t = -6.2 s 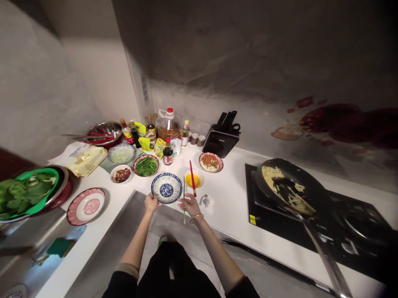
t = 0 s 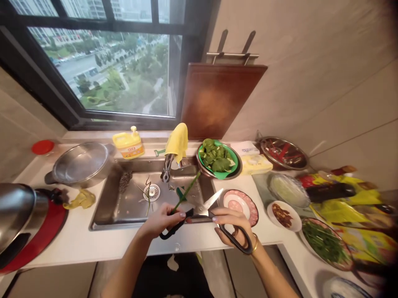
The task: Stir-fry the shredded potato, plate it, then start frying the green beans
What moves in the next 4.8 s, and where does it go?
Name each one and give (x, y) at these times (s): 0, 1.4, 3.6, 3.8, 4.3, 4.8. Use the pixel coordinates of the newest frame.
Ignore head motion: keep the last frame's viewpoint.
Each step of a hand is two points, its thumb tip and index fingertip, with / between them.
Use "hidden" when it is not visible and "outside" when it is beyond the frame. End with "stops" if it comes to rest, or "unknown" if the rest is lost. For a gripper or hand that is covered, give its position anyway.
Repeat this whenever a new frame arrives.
green scallion stalk: (186, 193) (155, 190) (147, 193) (145, 193) (153, 191) (146, 190)
black-handled kitchen scissors: (196, 212) (161, 198) (157, 197) (156, 197) (162, 192) (156, 188)
left hand: (187, 213)/(190, 224) (160, 195)/(162, 202) (148, 200)/(148, 208) (147, 200)/(148, 207) (155, 198)/(156, 204) (149, 193)/(150, 201)
right hand: (217, 225)/(212, 221) (180, 173)/(179, 172) (158, 177)/(160, 180) (159, 175)/(159, 177) unknown

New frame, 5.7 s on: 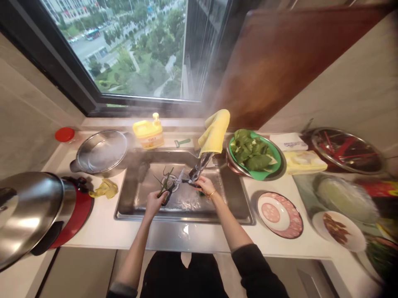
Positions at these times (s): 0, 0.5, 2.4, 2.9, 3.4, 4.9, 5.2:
green scallion stalk: (165, 184) (180, 184) (195, 187) (326, 289) hidden hidden hidden
black-handled kitchen scissors: (177, 182) (190, 183) (222, 202) outside hidden hidden hidden
left hand: (168, 192)/(167, 197) (180, 190)/(177, 198) (198, 195)/(196, 196) outside/(311, 290) unknown
right hand: (192, 181)/(193, 182) (187, 184)/(189, 184) (215, 205)/(217, 209) outside unknown

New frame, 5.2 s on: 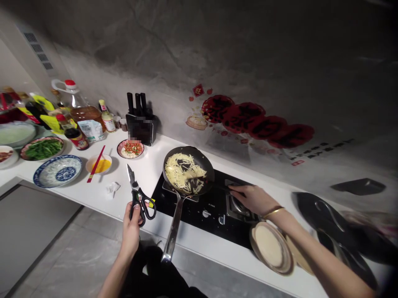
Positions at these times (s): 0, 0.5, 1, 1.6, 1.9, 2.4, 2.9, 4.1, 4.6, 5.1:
black spatula: (213, 184) (212, 178) (207, 170) (196, 164) (211, 183) (215, 176) (191, 167) (220, 186) (214, 185) (218, 184)
left hand: (140, 203)/(141, 204) (139, 206)/(140, 206) (144, 208)/(144, 207) (143, 208)/(144, 207) (142, 207)/(143, 207) (141, 206)/(141, 206) (142, 207)/(143, 207) (136, 211)/(138, 209) (136, 210)/(137, 208) (141, 209)/(142, 207)
right hand: (234, 190)/(228, 188) (235, 187)/(229, 183) (222, 182)/(219, 179) (208, 174)/(205, 170) (231, 187)/(223, 185) (240, 181)/(233, 179) (210, 178)/(204, 174) (240, 186)/(233, 183) (231, 194)/(224, 190) (239, 189)/(231, 187)

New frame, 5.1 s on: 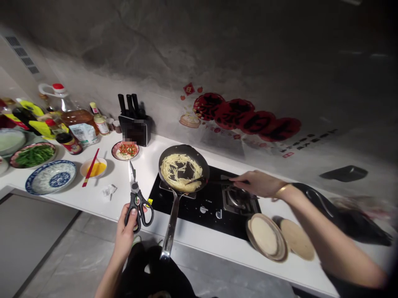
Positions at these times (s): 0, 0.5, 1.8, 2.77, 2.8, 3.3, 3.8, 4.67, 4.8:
black-handled kitchen scissors: (135, 191) (130, 194) (142, 192) (134, 191) (134, 191) (138, 191) (139, 190) (163, 187) (166, 185)
black spatula: (213, 180) (189, 171) (196, 181) (209, 183) (211, 184) (197, 171) (200, 174) (190, 184) (186, 174)
left hand: (137, 208)/(138, 207) (131, 209)/(132, 208) (143, 207)/(144, 204) (135, 206)/(136, 205) (135, 206)/(136, 205) (138, 206)/(140, 206) (139, 206)/(141, 205) (160, 201)/(164, 199) (163, 199)/(166, 196)
right hand: (231, 182)/(224, 181) (208, 180)/(202, 174) (200, 201)/(205, 193) (236, 192)/(228, 187) (238, 194)/(229, 189) (214, 183)/(210, 179) (224, 182)/(219, 179) (199, 202)/(199, 196) (188, 207)/(184, 207)

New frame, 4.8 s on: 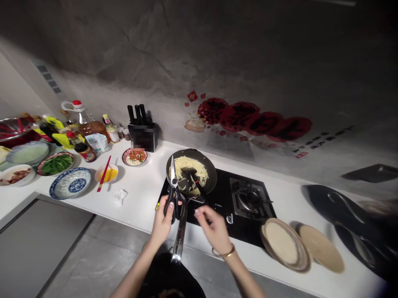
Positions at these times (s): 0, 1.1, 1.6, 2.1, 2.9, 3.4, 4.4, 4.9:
black-handled kitchen scissors: (174, 189) (195, 182) (196, 177) stops
left hand: (172, 203)/(175, 200) (166, 165)/(169, 164) (163, 165)/(165, 164) (165, 164)/(168, 164) (169, 163)/(172, 161) (171, 164)/(173, 163) (175, 163)/(178, 161) (177, 164)/(181, 163)
right hand: (196, 211)/(192, 211) (194, 195)/(195, 199) (195, 182)/(196, 194) (193, 180)/(196, 193) stops

